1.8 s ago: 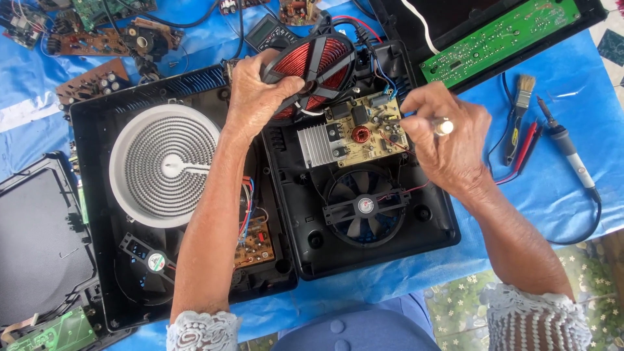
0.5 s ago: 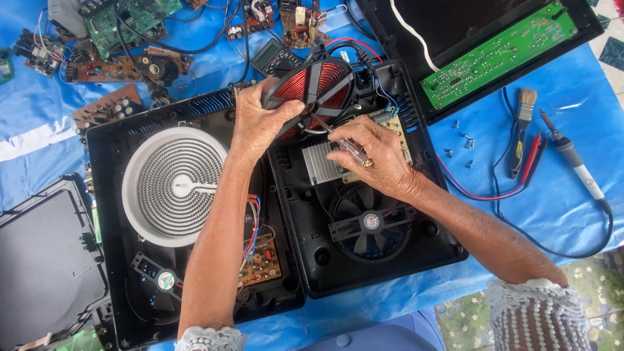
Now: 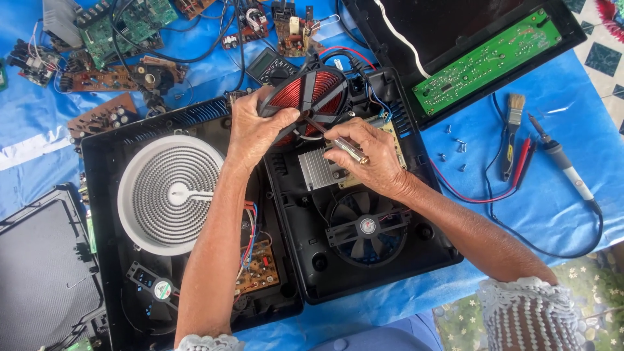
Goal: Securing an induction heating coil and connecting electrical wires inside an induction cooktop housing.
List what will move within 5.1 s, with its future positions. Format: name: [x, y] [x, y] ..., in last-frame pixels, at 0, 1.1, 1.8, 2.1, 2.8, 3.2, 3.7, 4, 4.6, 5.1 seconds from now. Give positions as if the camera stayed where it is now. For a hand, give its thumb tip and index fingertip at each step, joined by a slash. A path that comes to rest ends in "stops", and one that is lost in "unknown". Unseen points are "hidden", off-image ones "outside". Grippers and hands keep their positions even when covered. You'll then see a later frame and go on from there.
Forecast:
copper induction coil in black frame: [305, 105] [307, 105] [307, 105] [307, 105] [306, 106] [323, 105] [331, 105] [326, 102] [321, 104] [309, 104]
clear-handled screwdriver: [338, 142] [344, 146] [345, 144] [345, 143] [381, 143] [454, 153] [490, 165] [502, 153] [465, 151] [465, 151]
left hand: [299, 115]/[287, 108] [304, 118]/[291, 111] [302, 118]/[290, 110] [301, 119]/[289, 112] [303, 116]/[290, 108] [321, 111]/[312, 101] [319, 107]/[320, 105] [310, 105]/[311, 98] [320, 126]/[306, 88] [303, 123]/[293, 101]
right hand: [326, 151]/[328, 133] [326, 155]/[327, 136] [328, 151]/[327, 135] [328, 151]/[328, 133] [367, 155]/[368, 140] [425, 163]/[432, 149] [470, 175]/[475, 162] [481, 166]/[485, 152] [474, 176]/[480, 155] [376, 122]/[373, 89]

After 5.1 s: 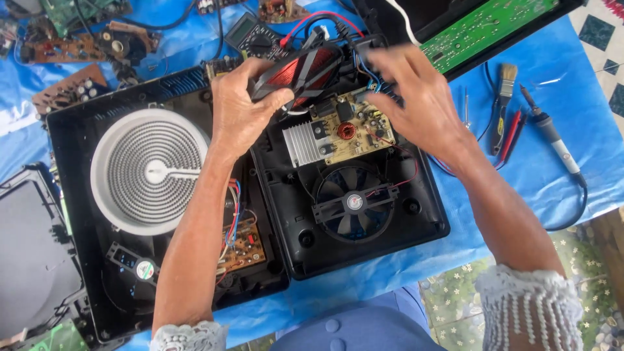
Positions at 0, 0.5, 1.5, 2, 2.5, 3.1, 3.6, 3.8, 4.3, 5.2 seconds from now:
copper induction coil in black frame: [299, 76] [294, 73] [308, 75] [325, 82] [330, 98] [338, 108] [337, 113] stops
left hand: [293, 97]/[282, 72] [283, 98]/[273, 87] [303, 98]/[302, 79] [315, 106]/[320, 77] [314, 118]/[318, 93] [324, 125]/[329, 104] [320, 131]/[329, 106] stops
right hand: [371, 96]/[369, 58] [310, 49]/[324, 47] [354, 93]/[350, 91] [352, 118]/[350, 116] [352, 132]/[351, 130] [356, 144]/[354, 144] [356, 146]/[354, 147] stops

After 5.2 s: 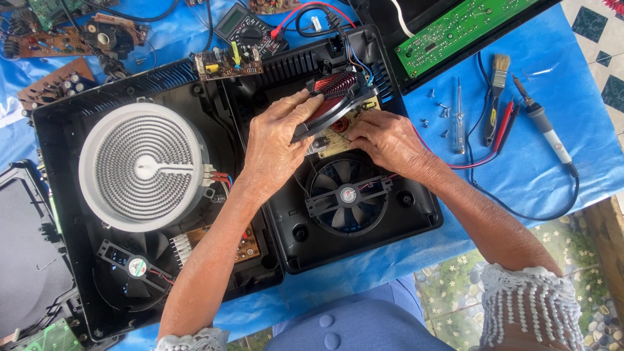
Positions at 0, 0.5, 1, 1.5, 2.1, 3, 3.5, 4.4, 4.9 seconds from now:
copper induction coil in black frame: [330, 104] [329, 105] [325, 103] [313, 73] [314, 51] [287, 63] [277, 66] stops
clear-handled screwdriver: [459, 119] [459, 119] [459, 119] [459, 119] [459, 119] hidden hidden [464, 117] [476, 122]
left hand: [313, 125]/[322, 99] [312, 123]/[320, 97] [310, 121]/[318, 95] [302, 93]/[306, 75] [308, 78]/[307, 62] [277, 88]/[271, 77] [266, 79]/[258, 81] [258, 85]/[246, 73] [238, 106]/[232, 84]
right hand: [349, 142]/[354, 138] [349, 139]/[352, 138] [350, 139]/[349, 133] [338, 103]/[340, 97] [353, 63]/[355, 43] [314, 33]/[314, 23] [294, 30]/[295, 24] [466, 127]/[479, 133] [481, 127]/[488, 137]

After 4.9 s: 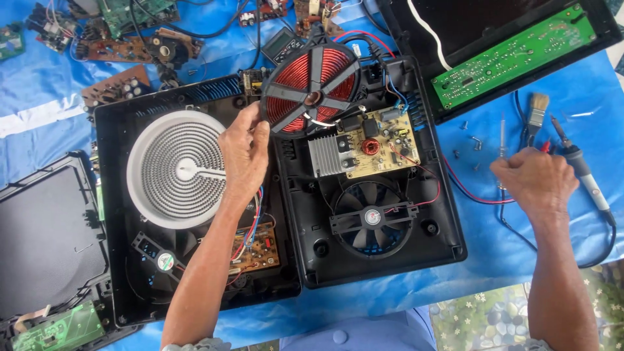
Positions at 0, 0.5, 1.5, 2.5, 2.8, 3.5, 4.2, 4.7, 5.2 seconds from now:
clear-handled screwdriver: [502, 158] [495, 167] [349, 120] [344, 126] [343, 127] [344, 123] [345, 125] [356, 131] [520, 141]
left hand: [269, 123]/[266, 102] [268, 146]/[250, 108] [264, 128]/[258, 119] [272, 134]/[262, 131] [272, 134]/[260, 133] [272, 133]/[262, 137] stops
right hand: [507, 164]/[514, 174] [508, 181]/[502, 178] [367, 129]/[365, 118] [353, 139]/[355, 119] [356, 139]/[355, 121] [355, 137]/[357, 119] [358, 138]/[359, 123] [377, 138]/[371, 132] [519, 158]/[525, 147]

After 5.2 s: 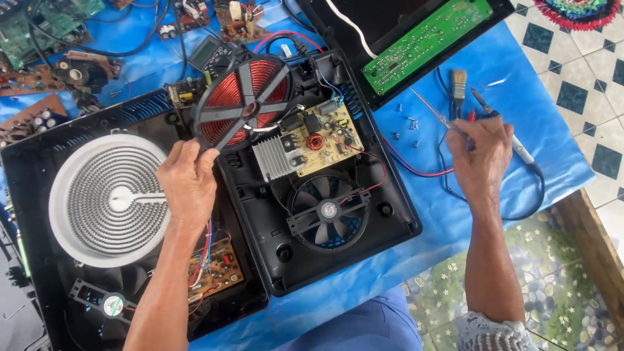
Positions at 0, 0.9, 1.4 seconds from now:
clear-handled screwdriver: [444, 119] [429, 119] [425, 112]
right hand: [447, 134]/[450, 124] [432, 132]/[439, 127] [438, 114]/[437, 105]

